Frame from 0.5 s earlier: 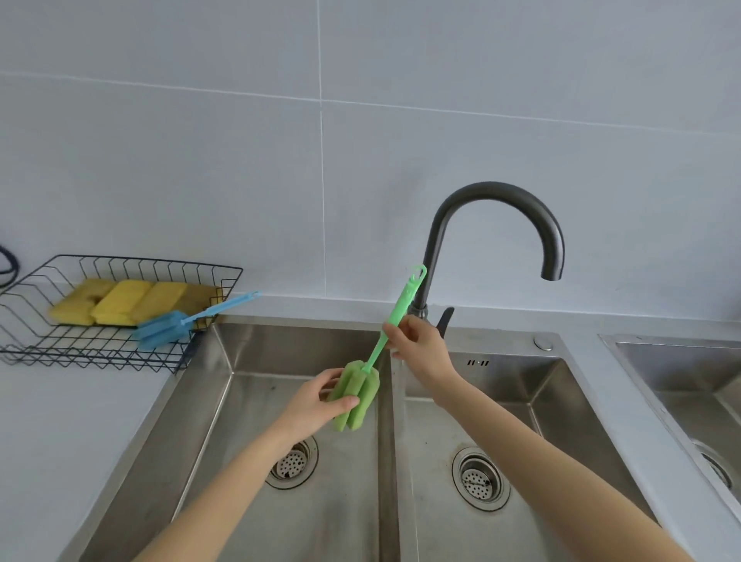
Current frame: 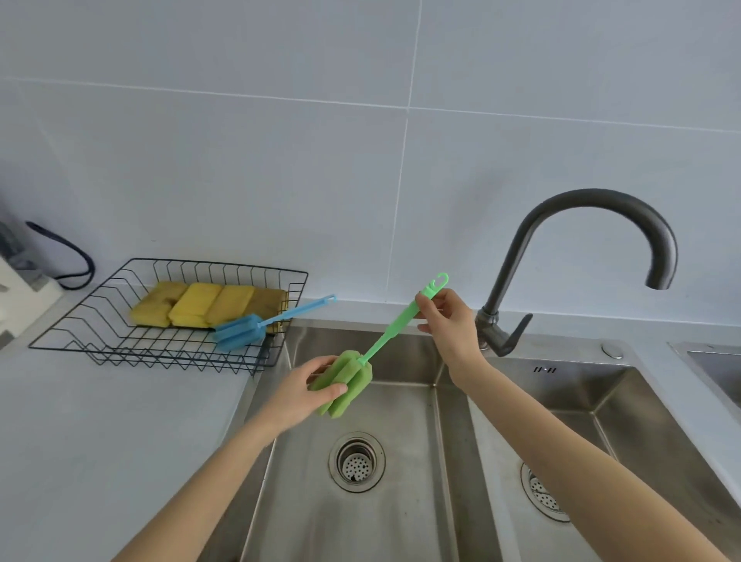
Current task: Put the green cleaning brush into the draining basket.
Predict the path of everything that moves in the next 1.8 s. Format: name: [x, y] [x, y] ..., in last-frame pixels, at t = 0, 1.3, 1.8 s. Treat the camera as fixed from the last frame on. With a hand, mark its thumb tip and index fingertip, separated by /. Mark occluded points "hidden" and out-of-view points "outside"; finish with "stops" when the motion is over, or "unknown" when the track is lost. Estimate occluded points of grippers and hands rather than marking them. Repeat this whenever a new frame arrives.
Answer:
green sponge cleaning brush: [375, 349] [257, 331] [264, 339]
left hand: [346, 383]/[340, 351] [220, 341]/[227, 323] [230, 348]/[237, 332]
right hand: [418, 294]/[417, 300] [309, 308]/[309, 307] [314, 318]/[317, 319]

